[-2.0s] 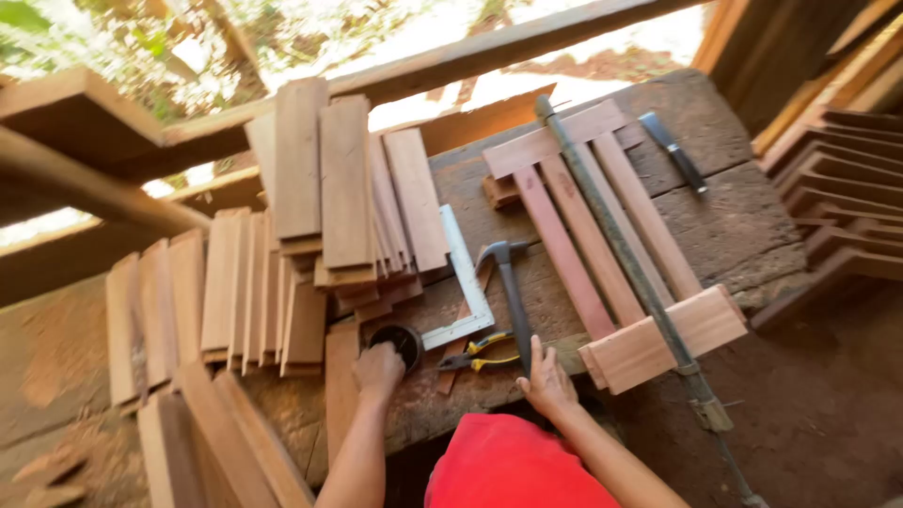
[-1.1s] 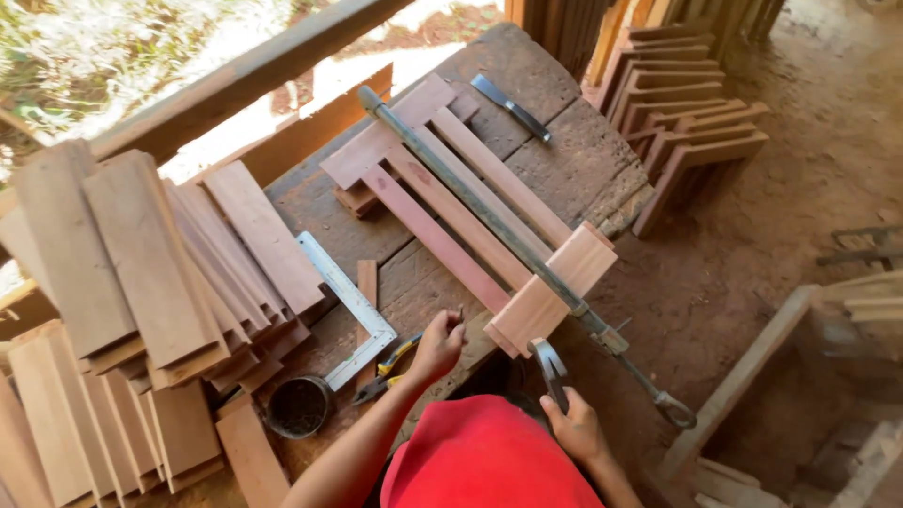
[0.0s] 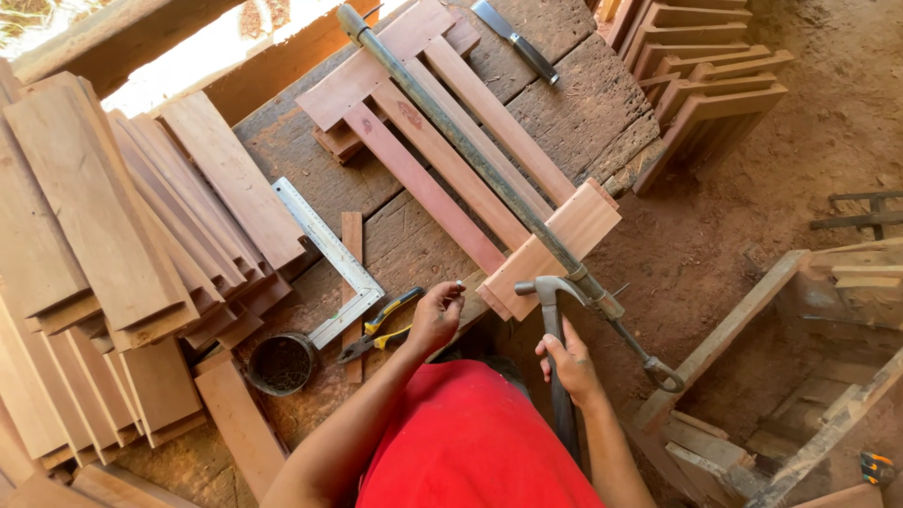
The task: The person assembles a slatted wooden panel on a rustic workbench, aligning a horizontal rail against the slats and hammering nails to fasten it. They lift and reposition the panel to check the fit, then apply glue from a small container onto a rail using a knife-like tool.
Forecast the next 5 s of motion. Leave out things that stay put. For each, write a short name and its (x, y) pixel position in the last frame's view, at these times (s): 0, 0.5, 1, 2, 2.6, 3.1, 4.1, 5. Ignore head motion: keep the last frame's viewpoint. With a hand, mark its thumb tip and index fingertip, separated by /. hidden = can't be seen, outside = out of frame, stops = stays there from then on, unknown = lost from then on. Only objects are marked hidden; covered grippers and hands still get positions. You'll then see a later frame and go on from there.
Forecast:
claw hammer: (556, 353) (543, 343) (551, 363) (552, 368) (555, 370) (594, 335) (564, 365) (557, 368)
left hand: (462, 302)/(464, 290) (469, 309)/(472, 299) (503, 280)/(509, 274) (515, 271)/(520, 265) (518, 272)/(523, 266) (506, 292)/(520, 273) (519, 250)/(522, 251) (529, 247)/(531, 242)
right hand: (548, 336)/(554, 311) (528, 332)/(539, 306) (542, 402)/(541, 392) (545, 402)/(541, 382) (551, 404)/(542, 397) (584, 383)/(591, 359) (561, 399)/(558, 393) (555, 398)/(549, 405)

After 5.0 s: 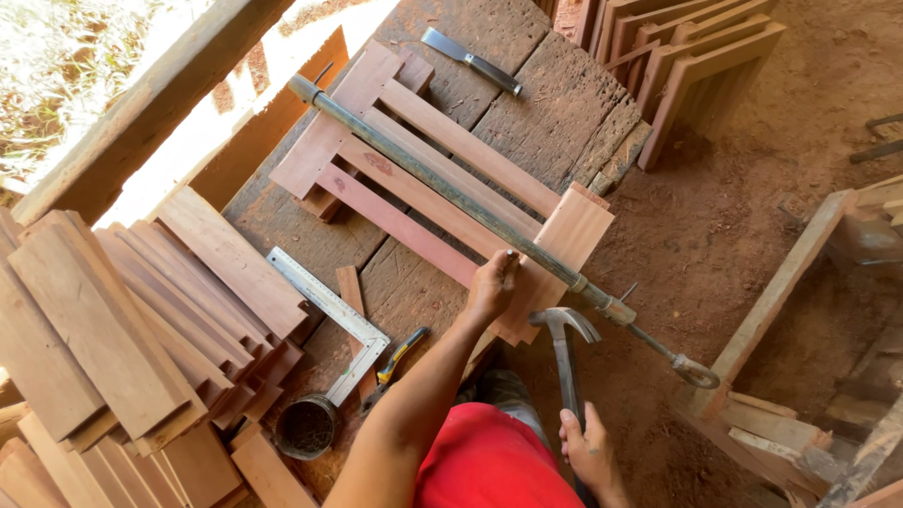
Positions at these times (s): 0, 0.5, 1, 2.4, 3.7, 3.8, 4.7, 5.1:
claw hammer: (567, 381) (564, 377) (643, 345) (565, 379) (593, 316) (599, 338) (602, 360) (599, 350)
left hand: (514, 264)/(516, 258) (510, 265)/(514, 258) (513, 283)/(524, 265) (537, 248)/(537, 245) (532, 249)/(535, 250) (527, 235)/(534, 228) (545, 229)/(542, 227) (544, 229)/(541, 232)
right hand: (567, 414)/(564, 421) (565, 412)/(562, 416) (615, 392)/(630, 379) (566, 421)/(571, 409) (591, 357)/(600, 339) (597, 381)/(593, 377) (597, 404)/(591, 404) (594, 395)/(594, 386)

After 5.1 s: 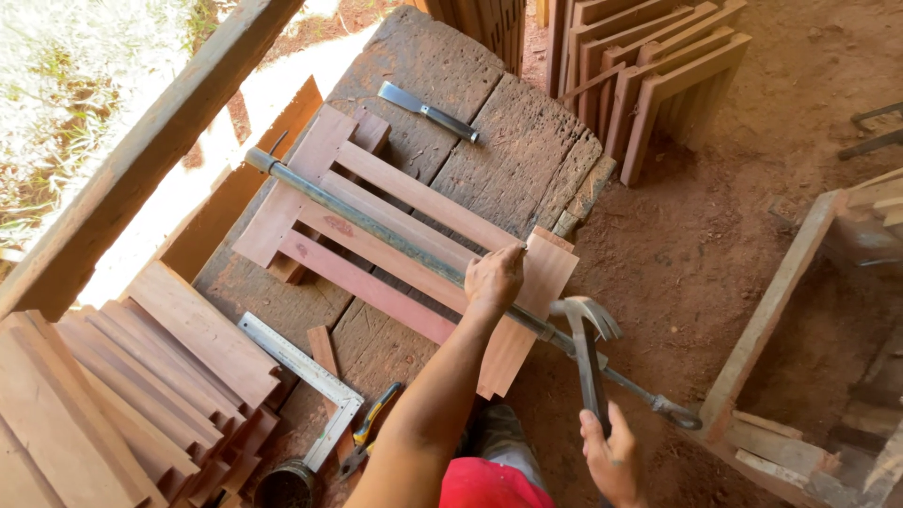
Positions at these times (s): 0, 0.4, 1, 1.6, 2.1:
claw hammer: (588, 370) (604, 329) (558, 325) (455, 427) (232, 446)
left hand: (521, 250)/(518, 253) (520, 257)/(520, 255) (517, 259)/(517, 260) (261, 384)/(258, 368) (261, 450)/(256, 441)
right hand: (586, 417)/(586, 408) (600, 364)/(615, 359) (566, 343)/(576, 320) (529, 421)/(532, 400) (369, 377)/(377, 342)

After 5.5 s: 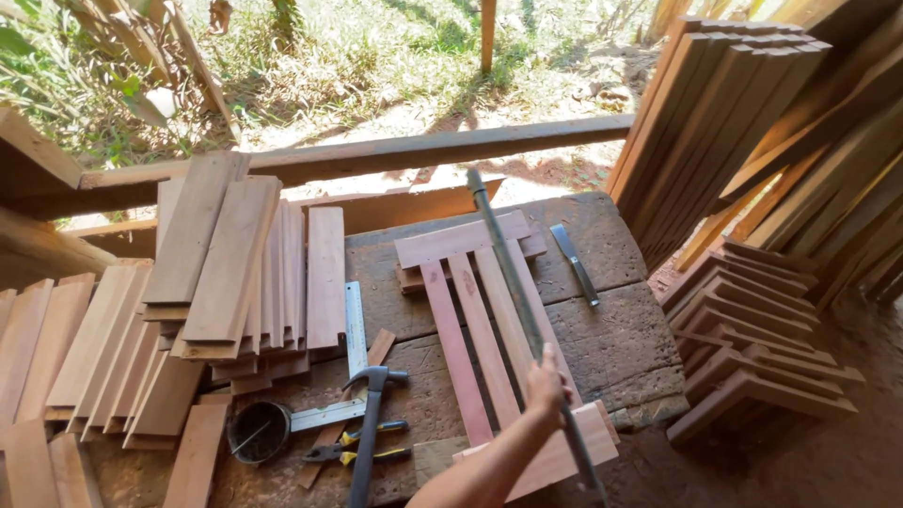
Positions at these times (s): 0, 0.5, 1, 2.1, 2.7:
long metal bar clamp: (533, 339) (579, 320) (595, 290) (546, 289) (546, 289)
slatted wooden panel: (497, 346) (497, 346) (497, 346) (497, 346) (332, 420)
left hand: (546, 348)/(560, 364) (611, 400)/(618, 416) (562, 383)/(558, 371) outside (359, 506)/outside

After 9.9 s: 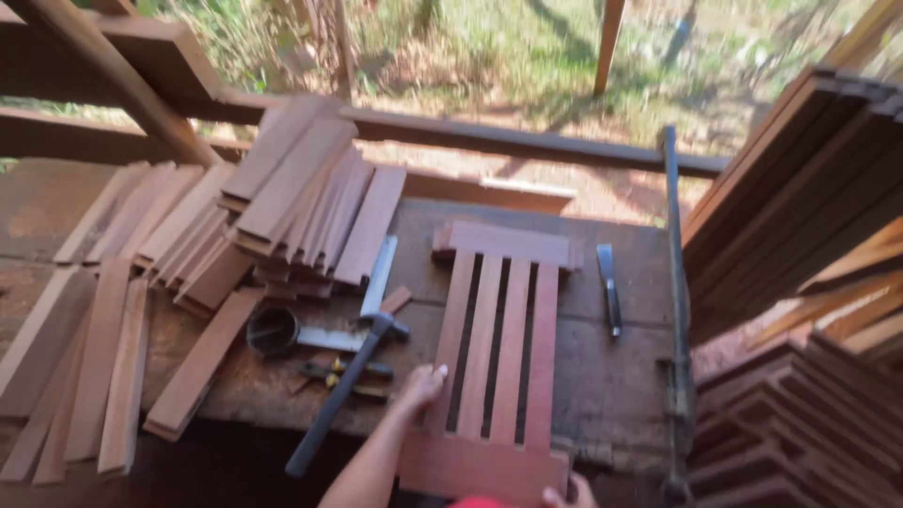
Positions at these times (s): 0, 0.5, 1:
slatted wooden panel: (497, 353) (490, 330) (469, 317)
left hand: (440, 361)/(434, 373) (399, 391)/(389, 380) (381, 404)/(377, 394)
right hand: (549, 480)/(558, 463) (548, 485)/(544, 485) (552, 452)/(577, 436)

